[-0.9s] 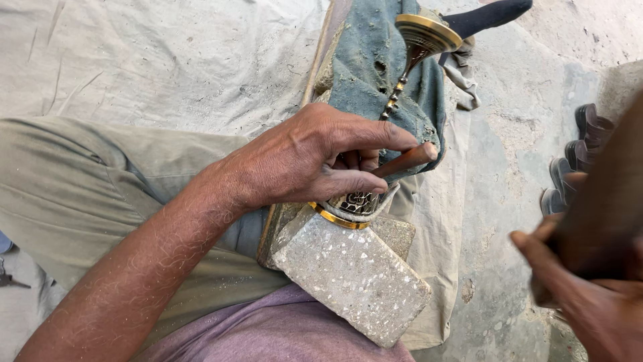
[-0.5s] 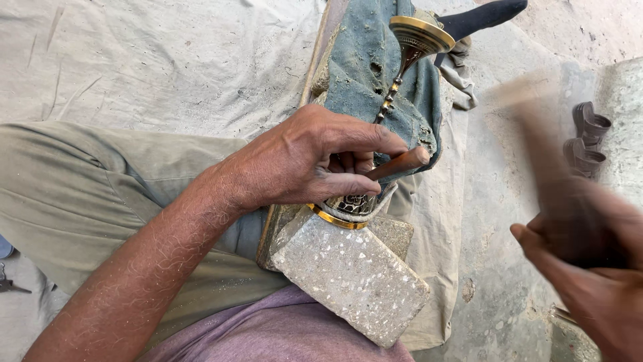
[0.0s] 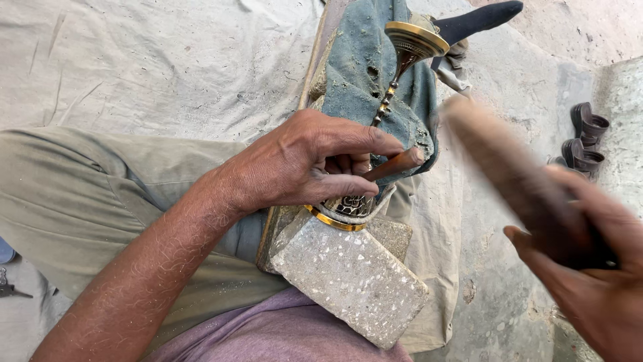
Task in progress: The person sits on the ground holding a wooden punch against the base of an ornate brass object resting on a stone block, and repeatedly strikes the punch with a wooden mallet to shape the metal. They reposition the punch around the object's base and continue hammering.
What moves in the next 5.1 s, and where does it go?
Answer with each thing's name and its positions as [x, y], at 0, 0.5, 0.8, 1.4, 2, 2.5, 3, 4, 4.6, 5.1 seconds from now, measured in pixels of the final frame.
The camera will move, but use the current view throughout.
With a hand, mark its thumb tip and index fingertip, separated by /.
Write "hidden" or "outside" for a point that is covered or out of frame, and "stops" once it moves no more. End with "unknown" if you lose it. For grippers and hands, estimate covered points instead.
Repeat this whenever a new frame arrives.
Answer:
slim brown punch: [394, 165] [390, 168] [388, 143] [401, 153] [405, 153] [406, 157] [405, 153] [398, 152] [395, 149] [394, 154]
dark wooden mallet stick: [522, 183] [542, 178] [590, 201] [584, 147] [584, 159] [527, 176] [587, 205] [586, 151] [593, 200] [596, 206]
left hand: [371, 196]/[410, 151] [372, 197]/[408, 159] [372, 181]/[393, 129] [382, 187]/[409, 133] [387, 187]/[429, 140] [388, 187]/[424, 138] [380, 181]/[418, 136] [384, 184]/[406, 127] [377, 184]/[403, 129] [376, 186]/[411, 137]
right hand: [512, 231]/[533, 211] [521, 245]/[561, 195] [542, 224]/[566, 183] [510, 226]/[524, 176] [512, 212]/[500, 225] [518, 214]/[545, 178] [519, 218]/[554, 186] [521, 226]/[559, 173] [518, 213]/[539, 204] [531, 211]/[558, 177]

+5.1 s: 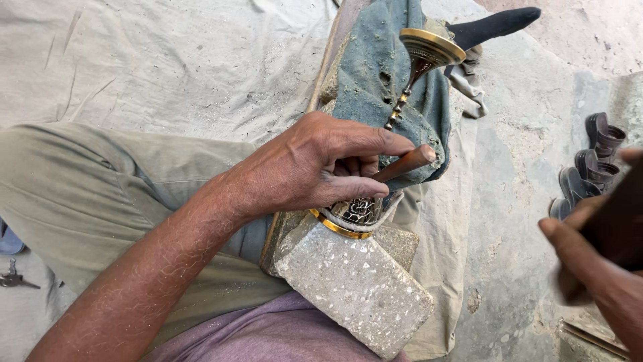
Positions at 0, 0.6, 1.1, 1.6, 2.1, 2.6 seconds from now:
slim brown punch: [404, 165] [397, 165] [406, 141] [408, 144] [408, 146] [405, 140]
dark wooden mallet stick: [613, 226] [549, 185] [556, 158] [604, 164] [604, 197] [628, 128]
left hand: [384, 197]/[421, 149] [383, 193]/[421, 147] [388, 182]/[419, 121] [387, 182]/[411, 130] [386, 184]/[418, 130] [386, 177]/[407, 129]
right hand: [543, 227]/[572, 194] [530, 235]/[566, 187] [521, 226]/[544, 207] [527, 204]/[557, 155] [544, 190]/[597, 136] [556, 175]/[578, 132]

